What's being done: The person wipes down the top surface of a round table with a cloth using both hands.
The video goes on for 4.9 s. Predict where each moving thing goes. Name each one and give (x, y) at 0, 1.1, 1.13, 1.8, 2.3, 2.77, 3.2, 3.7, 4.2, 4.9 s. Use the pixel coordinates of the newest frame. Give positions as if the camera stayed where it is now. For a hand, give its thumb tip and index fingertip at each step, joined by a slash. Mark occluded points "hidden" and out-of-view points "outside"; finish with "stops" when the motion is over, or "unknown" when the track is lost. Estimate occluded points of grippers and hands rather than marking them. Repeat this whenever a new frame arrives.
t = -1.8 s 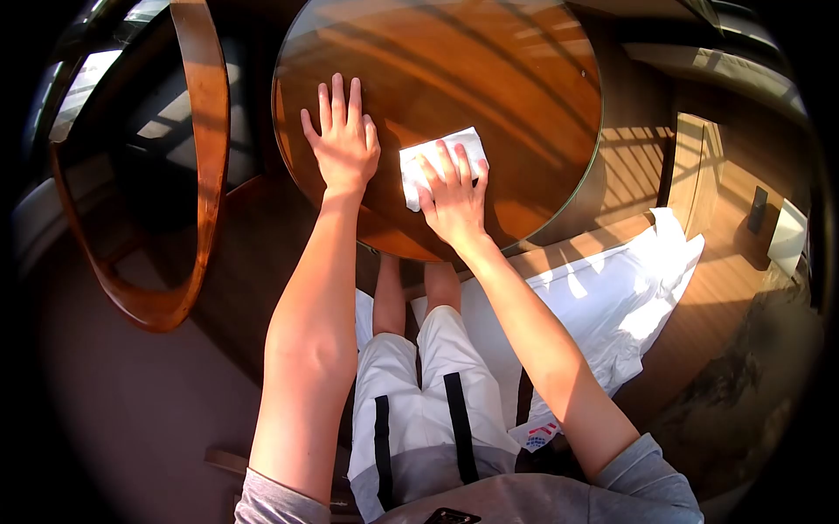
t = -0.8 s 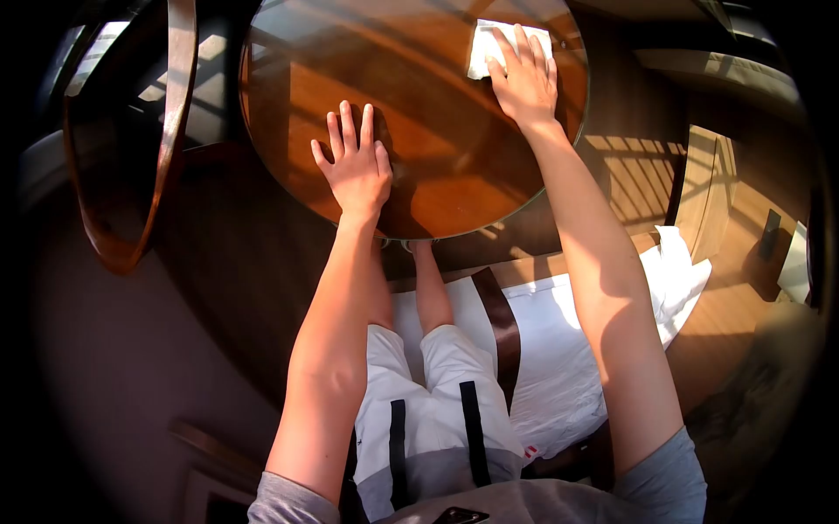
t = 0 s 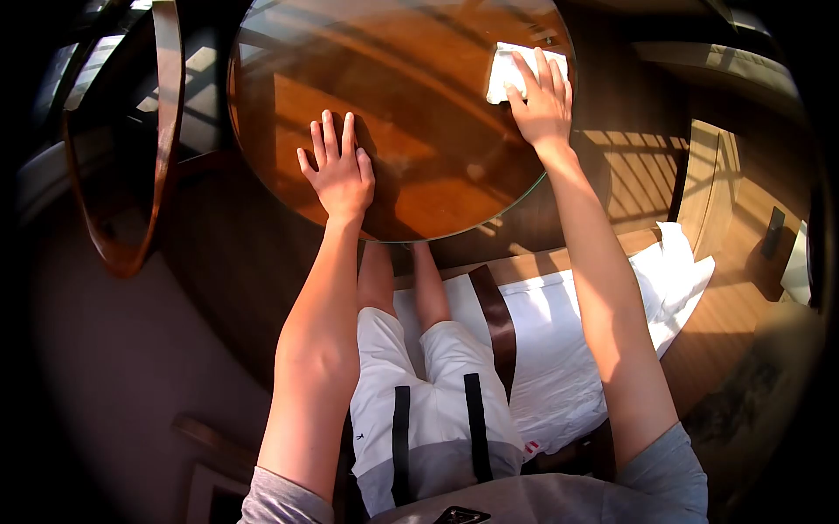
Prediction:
white wiping cloth: (527, 75) (463, 163) (446, 174) (500, 164) (430, 187) (477, 156) (378, 160) (493, 131) (428, 181) (346, 172)
left hand: (357, 150)/(346, 114) (358, 148)/(346, 112) (358, 148)/(346, 113) (358, 148)/(347, 113) (343, 158)/(341, 123) (315, 172)/(306, 139) stops
right hand: (506, 87)/(514, 54) (438, 184)/(444, 149) (430, 194)/(432, 158) (470, 177)/(495, 150) (434, 217)/(415, 197) (469, 174)/(465, 142) (366, 185)/(350, 152) (484, 156)/(479, 118) (406, 206)/(409, 169) (372, 177)/(367, 142)

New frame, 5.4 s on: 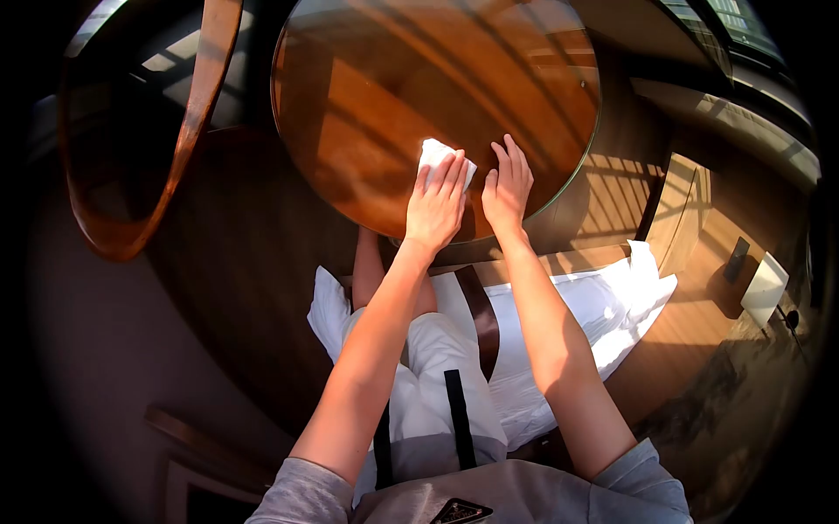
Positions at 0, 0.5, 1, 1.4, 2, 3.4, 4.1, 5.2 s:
white wiping cloth: (446, 166) (423, 184) (367, 90) (332, 133) (349, 66) (318, 120) (331, 151) (417, 216)
left hand: (461, 196)/(463, 160) (430, 214)/(444, 184) (383, 111)/(381, 75) (357, 145)/(350, 108) (372, 83)/(369, 45) (324, 105)/(302, 75) (349, 154)/(327, 123) (443, 225)/(424, 197)
right hand: (494, 170)/(498, 141) (461, 185)/(459, 153) (439, 180)/(436, 145) unknown

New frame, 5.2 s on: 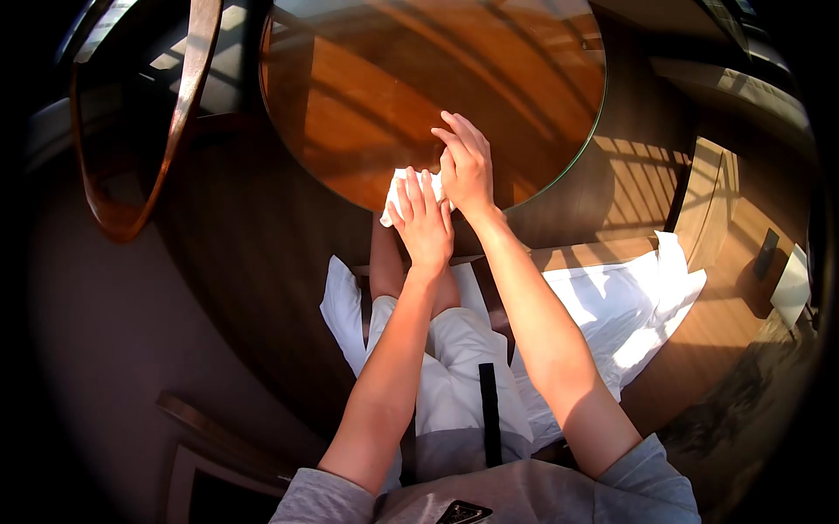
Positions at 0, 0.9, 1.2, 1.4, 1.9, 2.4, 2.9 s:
white wiping cloth: (416, 194) (497, 107) (441, 179) (438, 181) (425, 214) (432, 248) (440, 222)
left hand: (445, 204)/(422, 173) (379, 154)/(372, 121) (381, 155)/(373, 120) unknown
right hand: (448, 149)/(437, 133) (482, 120)/(481, 90) (425, 204)/(412, 177) (418, 207)/(406, 181) (412, 227)/(401, 221) (441, 246)/(436, 239) (443, 236)/(445, 203)

